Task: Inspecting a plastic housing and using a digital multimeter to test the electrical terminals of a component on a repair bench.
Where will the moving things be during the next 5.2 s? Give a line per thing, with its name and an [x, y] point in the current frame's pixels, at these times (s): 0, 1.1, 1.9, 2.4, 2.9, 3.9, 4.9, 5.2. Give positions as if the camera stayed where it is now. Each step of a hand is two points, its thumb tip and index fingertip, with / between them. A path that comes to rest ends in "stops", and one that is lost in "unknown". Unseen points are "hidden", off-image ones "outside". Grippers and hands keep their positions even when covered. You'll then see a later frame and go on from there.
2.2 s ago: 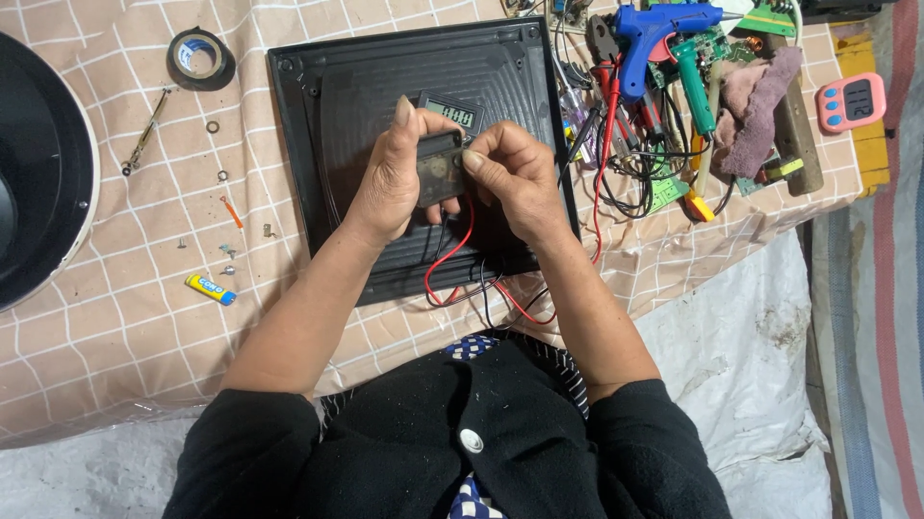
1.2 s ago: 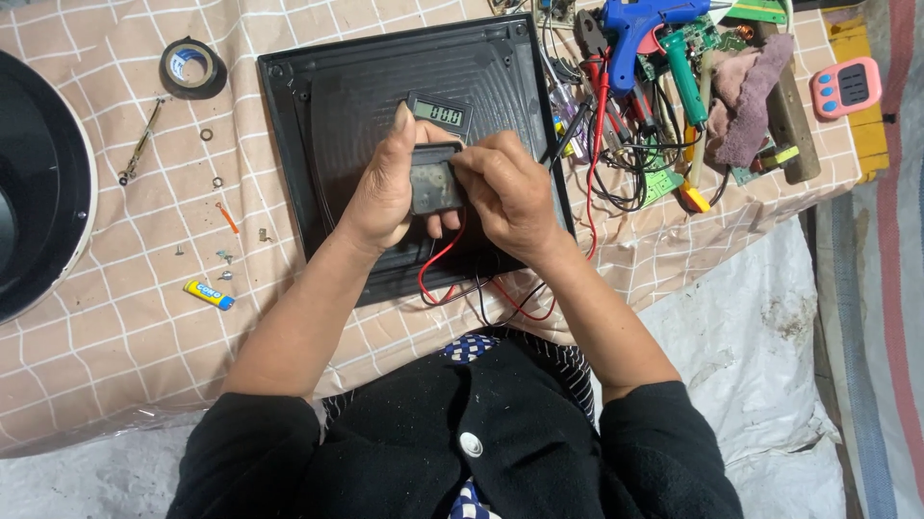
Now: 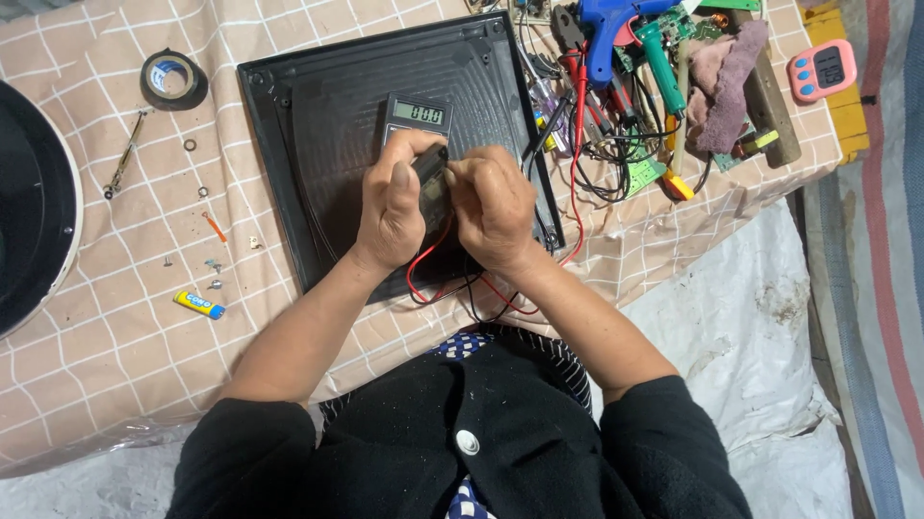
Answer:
left hand: [395, 162]/[437, 141] [421, 233]/[447, 150] [382, 154]/[446, 138] [398, 167]/[444, 142] [411, 209]/[437, 146] [357, 134]/[439, 135] [419, 224]/[443, 149] [424, 244]/[442, 148]
right hand: [451, 169]/[452, 171] [458, 180]/[462, 172] [469, 167]/[468, 152] [460, 175]/[461, 168] [453, 172]/[453, 167] [459, 160]/[457, 153] [456, 178]/[458, 171] [453, 181]/[455, 178]

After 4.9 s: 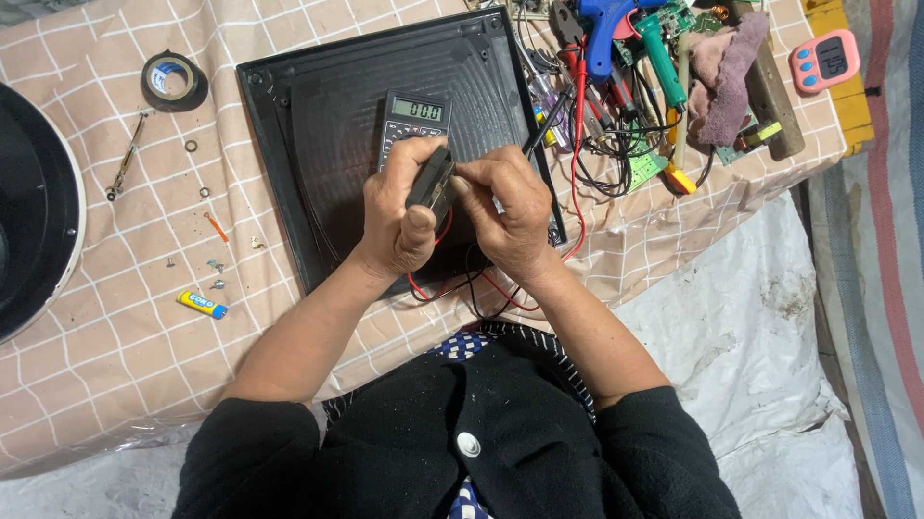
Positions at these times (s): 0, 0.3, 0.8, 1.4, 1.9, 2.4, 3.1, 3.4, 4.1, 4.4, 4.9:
small black plastic housing: [432, 185] [430, 192] [426, 161] [433, 165] [437, 162] [439, 167] [430, 167] [428, 166] [429, 160] [441, 166] [460, 167]
left hand: [418, 223]/[442, 147] [423, 243]/[440, 146] [390, 116]/[430, 114] [416, 127]/[431, 144] [451, 155]/[446, 151] [458, 173]/[453, 157] [455, 169]/[448, 163] [454, 168]/[446, 166] [443, 157]/[440, 159] [425, 159]/[449, 137] [447, 163]/[461, 118]
right hand: [455, 176]/[457, 169] [451, 179]/[453, 176] [463, 163]/[462, 151] [459, 166]/[458, 146] [465, 177]/[468, 155] [464, 189]/[476, 149] [460, 185]/[455, 162] [460, 184]/[454, 162] [456, 177]/[454, 152] [467, 162]/[465, 138] [476, 148]/[476, 144]

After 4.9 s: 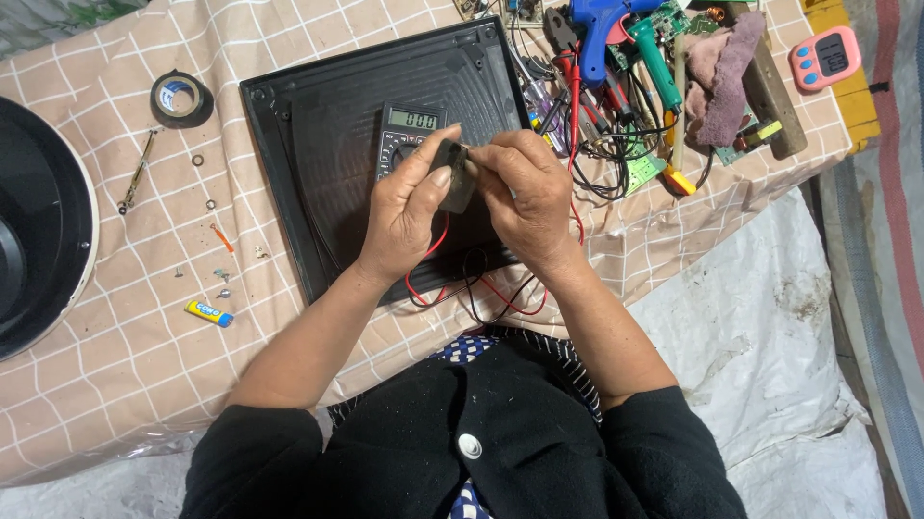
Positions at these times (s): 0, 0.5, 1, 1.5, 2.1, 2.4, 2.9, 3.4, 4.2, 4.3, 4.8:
small black plastic housing: [453, 176] [452, 176] [448, 176] [425, 158] [430, 179] [433, 184] [544, 146] [559, 166] stops
left hand: [440, 172]/[454, 128] [442, 171]/[454, 124] [436, 168]/[447, 122] [399, 136]/[422, 113] [432, 154]/[433, 146] [439, 159]/[438, 153] [307, 140]/[304, 94] [340, 349]/[409, 298] [327, 288]/[372, 280] [333, 300]/[379, 291] [501, 428]/[557, 417]
right hand: [469, 157]/[468, 153] [467, 160]/[471, 157] [460, 152]/[468, 157] [457, 151]/[456, 122] [450, 178]/[450, 153] [450, 182]/[451, 159] [577, 157]/[584, 129] [588, 169]/[591, 152] stops

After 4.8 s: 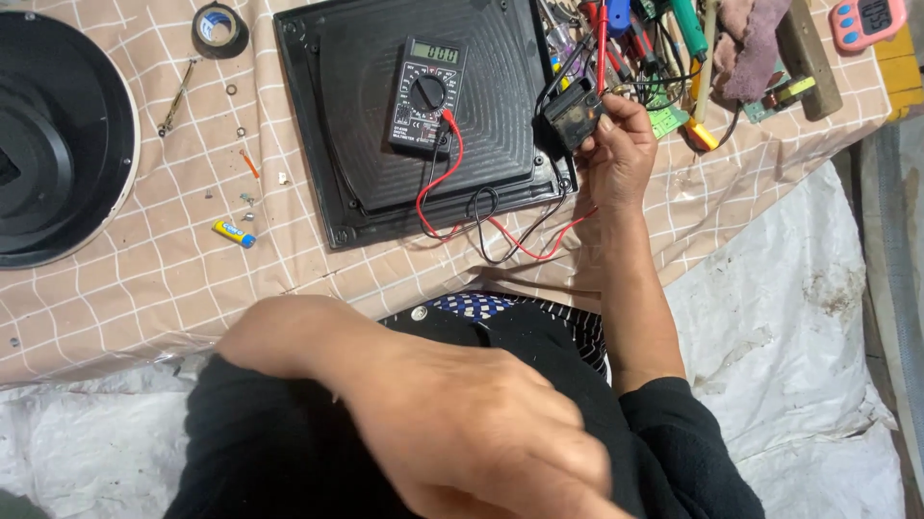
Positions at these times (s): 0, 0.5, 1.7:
left hand: [491, 323]/[548, 327] [553, 478]/[621, 492] [474, 115]/[398, 32]

